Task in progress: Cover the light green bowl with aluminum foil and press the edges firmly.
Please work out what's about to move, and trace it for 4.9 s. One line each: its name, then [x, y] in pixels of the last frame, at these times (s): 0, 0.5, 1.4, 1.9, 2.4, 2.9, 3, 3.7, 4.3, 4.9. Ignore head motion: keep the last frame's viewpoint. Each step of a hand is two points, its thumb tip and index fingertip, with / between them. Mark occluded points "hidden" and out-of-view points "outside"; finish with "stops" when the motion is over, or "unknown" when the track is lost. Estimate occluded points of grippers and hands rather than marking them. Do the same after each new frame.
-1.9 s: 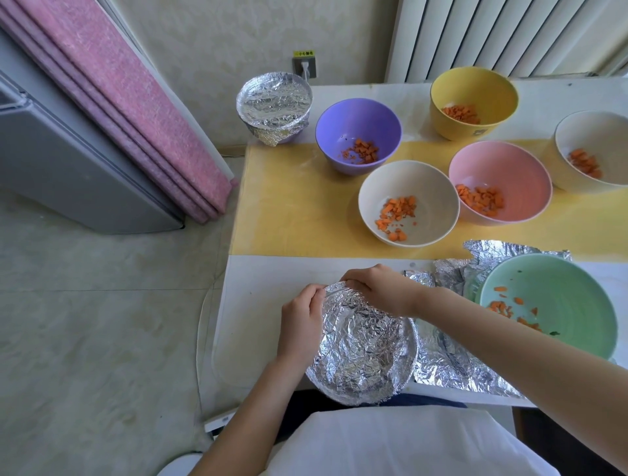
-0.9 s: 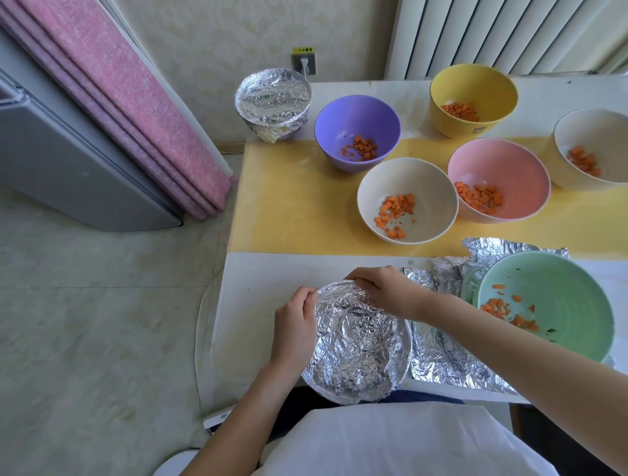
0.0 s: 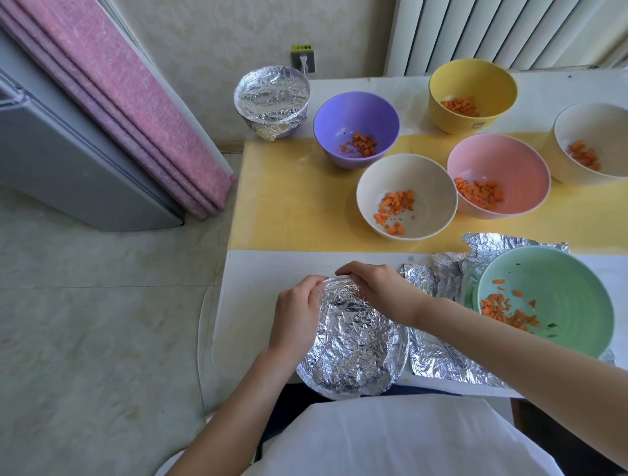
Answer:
foil-covered bowl: [351, 338] [351, 339] [345, 326] [348, 335] [350, 336] [353, 338] stops
left hand: [318, 280]/[328, 283] [327, 281]/[334, 287] [301, 281]/[306, 296] [303, 288]/[313, 296] [303, 287]/[313, 293] [305, 288]/[313, 288] [306, 287]/[314, 284] [308, 289]/[309, 291] [310, 293]/[311, 267] [315, 289]/[323, 283]
right hand: [351, 275]/[336, 270] [357, 281]/[338, 276] [345, 265]/[336, 256] [346, 274]/[338, 272] [342, 274]/[331, 274] [344, 274]/[329, 276] [336, 275]/[326, 277] [340, 280]/[324, 281] [339, 272]/[327, 273] [349, 271]/[339, 270]

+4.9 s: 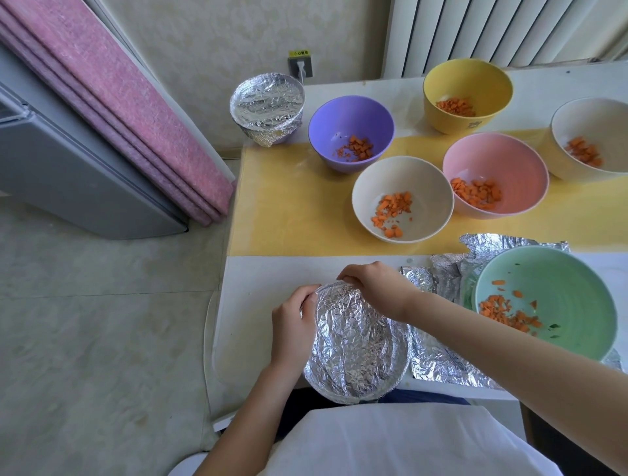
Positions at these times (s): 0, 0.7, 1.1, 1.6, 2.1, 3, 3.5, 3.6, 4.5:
left hand: [311, 294]/[320, 287] [310, 294]/[319, 287] [310, 295]/[319, 291] [299, 312]/[310, 329] [308, 307]/[313, 329] [299, 300]/[313, 299] [311, 285]/[321, 281] [311, 286]/[322, 281] [315, 286]/[320, 274]
right hand: [345, 275]/[337, 274] [348, 277]/[335, 277] [334, 281]/[324, 281] [361, 282]/[350, 279] [362, 283]/[341, 280] [363, 276]/[349, 272] [355, 282]/[331, 274] [362, 284]/[334, 272] [353, 277]/[333, 266]

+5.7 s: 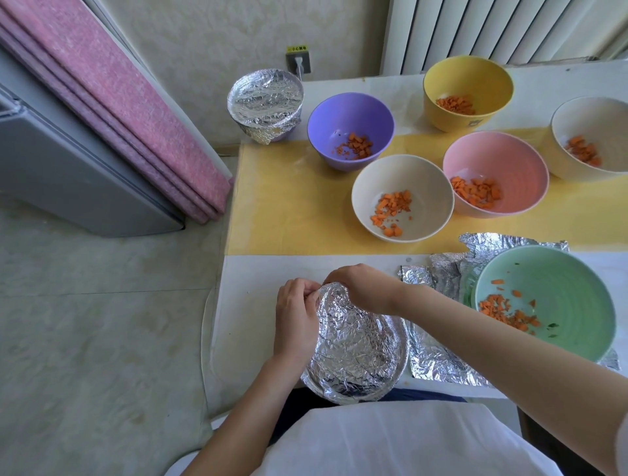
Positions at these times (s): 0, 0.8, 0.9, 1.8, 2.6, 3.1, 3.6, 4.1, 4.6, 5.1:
foil-covered bowl: [353, 343] [349, 341] [350, 342] [347, 340] [360, 340] [367, 341] [372, 339] [373, 342] [360, 337] [360, 340]
left hand: [313, 291]/[318, 290] [316, 287]/[321, 294] [316, 288]/[322, 294] [308, 286]/[313, 284] [315, 292]/[323, 293] [323, 290]/[333, 286] [335, 288]/[339, 289] [336, 289]/[339, 290] [330, 286]/[330, 279] [328, 287]/[331, 290]
right hand: [356, 283]/[321, 278] [354, 283]/[336, 279] [356, 281]/[336, 277] [346, 271]/[336, 267] [354, 278]/[338, 275] [366, 278]/[343, 276] [361, 280]/[348, 280] [372, 285]/[336, 282] [358, 276]/[345, 272] [350, 278]/[335, 277]

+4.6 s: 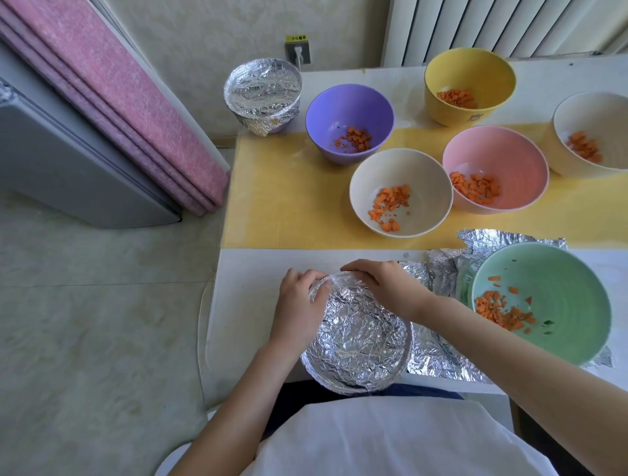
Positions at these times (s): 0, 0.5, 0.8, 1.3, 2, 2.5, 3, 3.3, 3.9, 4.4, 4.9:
foil-covered bowl: [356, 333] [356, 335] [355, 336] [352, 335] [344, 334] [350, 337] [351, 337] [353, 337] [346, 336] [348, 339] [342, 339]
left hand: [327, 281]/[326, 275] [324, 282]/[327, 285] [331, 285]/[326, 283] [312, 284]/[318, 283] [306, 281]/[312, 272] [316, 282]/[322, 274] [326, 283]/[327, 280] [327, 284]/[330, 282] [315, 284]/[316, 279] [317, 284]/[324, 279] [307, 284]/[310, 284]
right hand: [355, 271]/[341, 268] [347, 274]/[332, 272] [348, 272]/[333, 271] [359, 268]/[347, 266] [348, 275]/[334, 265] [355, 272]/[336, 270] [349, 275]/[328, 271] [361, 279]/[328, 275] [345, 276]/[330, 271] [361, 281]/[325, 267] [352, 281]/[337, 275]

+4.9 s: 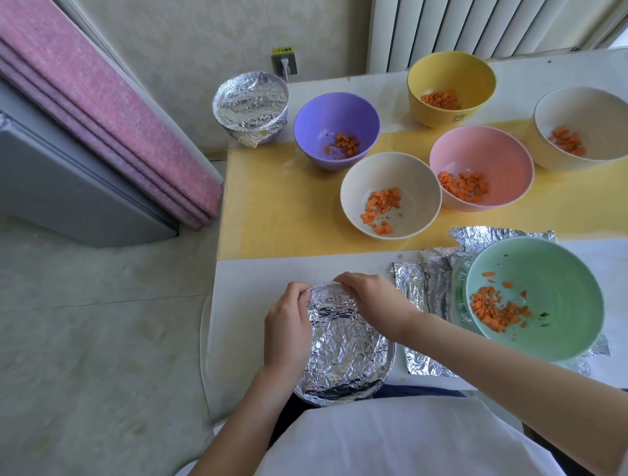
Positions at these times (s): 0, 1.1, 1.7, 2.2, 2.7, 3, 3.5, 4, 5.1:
foil-covered bowl: [341, 343] [345, 342] [347, 342] [343, 341] [343, 331] [345, 333] [349, 338] [352, 340] [361, 338]
left hand: [303, 291]/[307, 290] [314, 292]/[321, 285] [317, 293]/[320, 285] [309, 294]/[313, 282] [298, 293]/[300, 275] [302, 284]/[308, 275] [303, 287]/[309, 283] [294, 305]/[306, 294] [307, 301]/[318, 312]
right hand: [348, 286]/[333, 280] [351, 286]/[330, 277] [359, 288]/[323, 276] [348, 285]/[328, 275] [341, 273]/[330, 268] [334, 276]/[328, 271] [340, 277]/[314, 271] [340, 274]/[321, 273] [352, 277]/[341, 278]

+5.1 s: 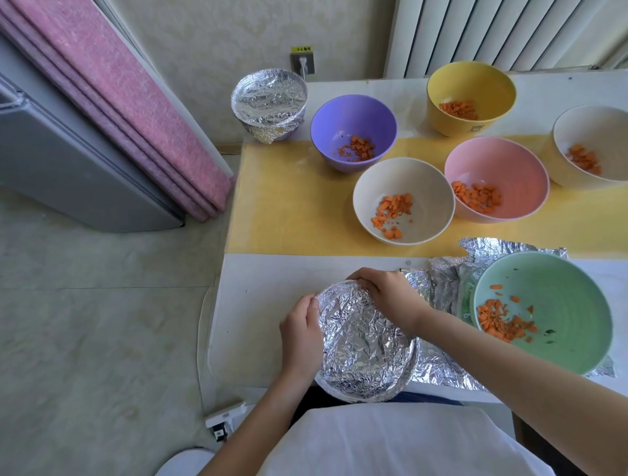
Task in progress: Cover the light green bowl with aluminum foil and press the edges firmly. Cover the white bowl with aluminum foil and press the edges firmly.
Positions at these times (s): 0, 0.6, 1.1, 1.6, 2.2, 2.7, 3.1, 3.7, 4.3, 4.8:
foil-covered bowl: [364, 341] [361, 336] [302, 263] [263, 191] [261, 188] stops
light green bowl with carrot pieces: [543, 313] [543, 313] [543, 313] [543, 313] [543, 313] [543, 313] [543, 313] [540, 325] [555, 309] [529, 313]
crinkled aluminum foil sheet: [479, 257] [479, 257] [479, 257] [479, 257] [479, 257] [479, 257] [479, 257] [494, 272] [512, 246] [466, 184]
left hand: [313, 300]/[324, 312] [305, 301]/[312, 293] [244, 260]/[256, 269] [213, 207]/[213, 200] [224, 206]/[213, 200] [317, 270]/[326, 258] [364, 303]/[370, 294] [480, 272]/[459, 257] [481, 224]/[470, 234] [413, 153]/[402, 152]
right hand: [360, 279]/[348, 279] [381, 280]/[367, 274] [359, 219]/[351, 203] [357, 215]/[353, 186] [360, 221]/[350, 190] [393, 260]/[380, 245] [473, 268]/[466, 244] [579, 284]/[554, 260] [600, 250]/[574, 238] [567, 263]/[532, 246]

